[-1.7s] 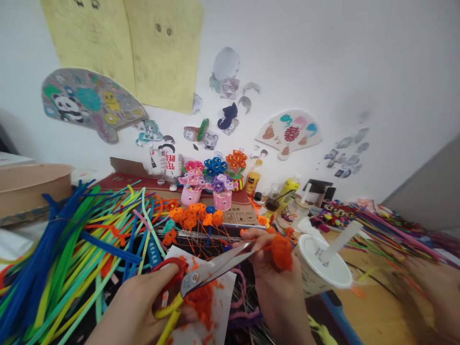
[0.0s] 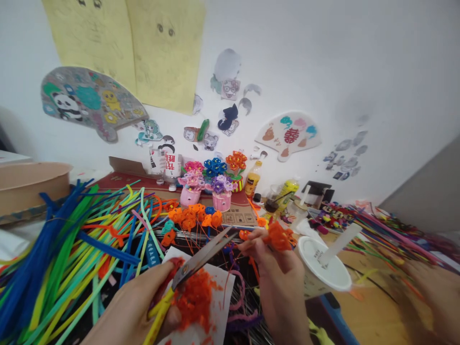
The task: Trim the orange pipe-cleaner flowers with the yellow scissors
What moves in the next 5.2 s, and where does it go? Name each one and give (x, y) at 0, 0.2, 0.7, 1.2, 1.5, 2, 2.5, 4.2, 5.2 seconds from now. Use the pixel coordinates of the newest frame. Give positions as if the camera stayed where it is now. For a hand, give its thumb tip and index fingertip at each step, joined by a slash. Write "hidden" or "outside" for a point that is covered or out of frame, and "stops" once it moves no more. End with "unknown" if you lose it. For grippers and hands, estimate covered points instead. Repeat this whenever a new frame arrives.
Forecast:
yellow and red scissors: (177, 280) (178, 278) (198, 284) (205, 293) (206, 293) (206, 293) (192, 281) hidden (169, 255)
orange pipe-cleaner flower: (279, 238) (280, 242) (280, 242) (282, 235) (284, 235) (284, 236) (284, 230) (251, 239) (246, 241)
left hand: (176, 306)/(181, 292) (178, 298)/(182, 275) (200, 301)/(191, 299) (208, 313)/(196, 314) (209, 315)/(195, 321) (207, 315)/(197, 317) (205, 290)/(198, 313) unknown
right hand: (258, 242)/(256, 240) (254, 244)/(257, 242) (256, 244)/(261, 241) (262, 242)/(266, 236) (265, 240)/(266, 237) (265, 240)/(267, 239) (265, 241)/(267, 247) (239, 243)/(238, 255) (233, 247)/(233, 254)

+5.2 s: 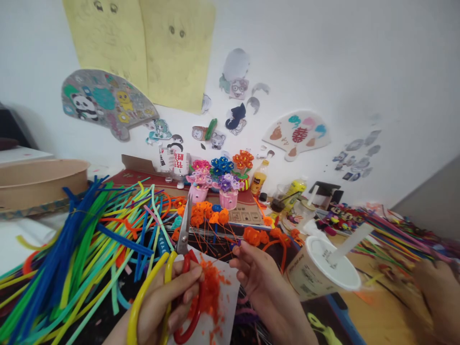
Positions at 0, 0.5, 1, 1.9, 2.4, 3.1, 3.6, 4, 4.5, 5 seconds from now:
yellow and red scissors: (182, 247) (180, 246) (180, 246) (180, 245) (177, 265) (188, 279) (188, 281) (188, 284) (186, 287) (183, 281)
orange pipe-cleaner flower: (254, 237) (250, 238) (252, 233) (260, 256) (265, 259) stops
left hand: (208, 266)/(187, 291) (205, 263)/(191, 297) (204, 268)/(186, 296) (198, 261)/(189, 291) (185, 284)/(185, 278) (189, 310)/(178, 305) (181, 313)/(182, 311) (184, 317)/(185, 318) (176, 320)/(179, 327) (173, 316)/(182, 309)
right hand: (242, 242)/(242, 249) (239, 244)/(238, 247) (244, 240)/(241, 235) (238, 257)/(245, 264) (243, 264)/(249, 266) (248, 260)/(253, 264) stops

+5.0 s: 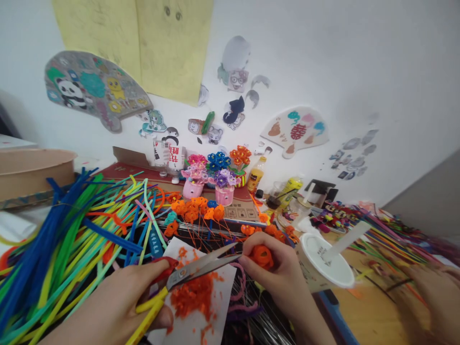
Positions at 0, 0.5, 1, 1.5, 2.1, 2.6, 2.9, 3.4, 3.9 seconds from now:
yellow and red scissors: (174, 279) (156, 259) (163, 254) (167, 255) (168, 258) (174, 272) (182, 275) (180, 271) (172, 259)
orange pipe-cleaner flower: (262, 257) (260, 253) (262, 252) (269, 237) (262, 230) (263, 225) (260, 225) (256, 227) (255, 222)
left hand: (161, 316)/(172, 308) (175, 272)/(167, 280) (189, 260)/(173, 286) (195, 271)/(185, 280) (196, 266)/(181, 286) (202, 270)/(188, 289) (194, 272)/(191, 271) (184, 268)/(178, 262) (197, 263)/(186, 286)
right hand: (240, 258)/(247, 263) (239, 252)/(246, 260) (243, 260)/(247, 235) (249, 241)/(235, 237) (249, 238)/(238, 255) (233, 243)/(232, 243) (232, 239)/(233, 240) (233, 241)/(229, 234) (246, 233)/(237, 237)

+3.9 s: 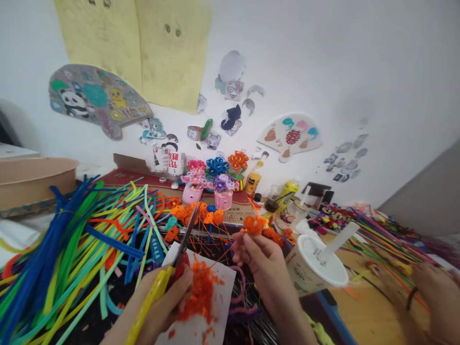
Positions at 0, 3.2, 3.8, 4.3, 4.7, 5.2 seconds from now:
yellow and red scissors: (175, 263) hidden hidden hidden (170, 256) (146, 242)
orange pipe-cleaner flower: (254, 225) (262, 244) (264, 244) (262, 244) (239, 260) (227, 282)
right hand: (245, 236)/(237, 240) (268, 232)/(259, 240) (271, 233)/(259, 239) (270, 231)/(257, 240) (236, 238)/(237, 262) (216, 258)/(222, 284)

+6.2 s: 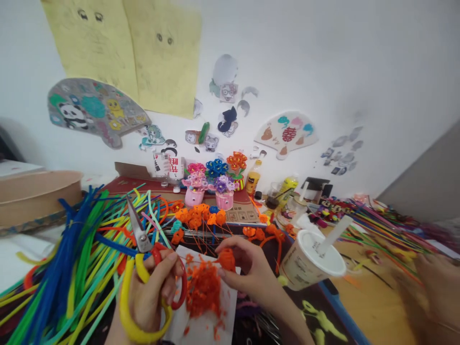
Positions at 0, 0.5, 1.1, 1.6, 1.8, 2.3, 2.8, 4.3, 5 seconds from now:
yellow and red scissors: (143, 242) (150, 244) (158, 245) (154, 243) (142, 246) (149, 245) hidden (160, 259) (182, 254)
orange pipe-cleaner flower: (227, 260) (230, 244) (231, 254) (239, 244) (245, 221) (205, 211) (217, 218) stops
orange pipe-cleaner flower: (249, 232) (249, 232) (249, 232) (249, 232) (248, 232) (248, 231) (247, 231) (260, 220) (243, 204)
right hand: (218, 277)/(217, 257) (223, 258)/(224, 238) (219, 265)/(221, 267) (227, 249)/(227, 255) (233, 224)/(233, 231) (201, 211)/(203, 208) (249, 224)/(250, 226) (258, 237)/(256, 244) (244, 241)/(244, 248)

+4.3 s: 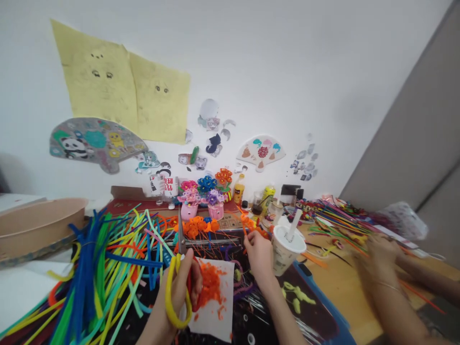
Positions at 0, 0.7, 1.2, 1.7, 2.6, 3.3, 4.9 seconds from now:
yellow and red scissors: (178, 251) (193, 247) (198, 239) (206, 244) (208, 244) (204, 243) (200, 242)
orange pipe-cleaner flower: (248, 223) (234, 211) (208, 234) (217, 247) (216, 248) (211, 249) (207, 248)
left hand: (196, 246)/(199, 278) (217, 253)/(211, 262) (216, 249)/(203, 259) (223, 260)/(212, 268) (223, 259)/(212, 267) (204, 262)/(197, 271) (211, 259)/(197, 269)
right hand: (247, 237)/(246, 243) (236, 236)/(236, 242) (216, 263)/(215, 269) (223, 255)/(224, 253) (226, 252)/(224, 254) (224, 254)/(220, 253) (210, 268)/(210, 265)

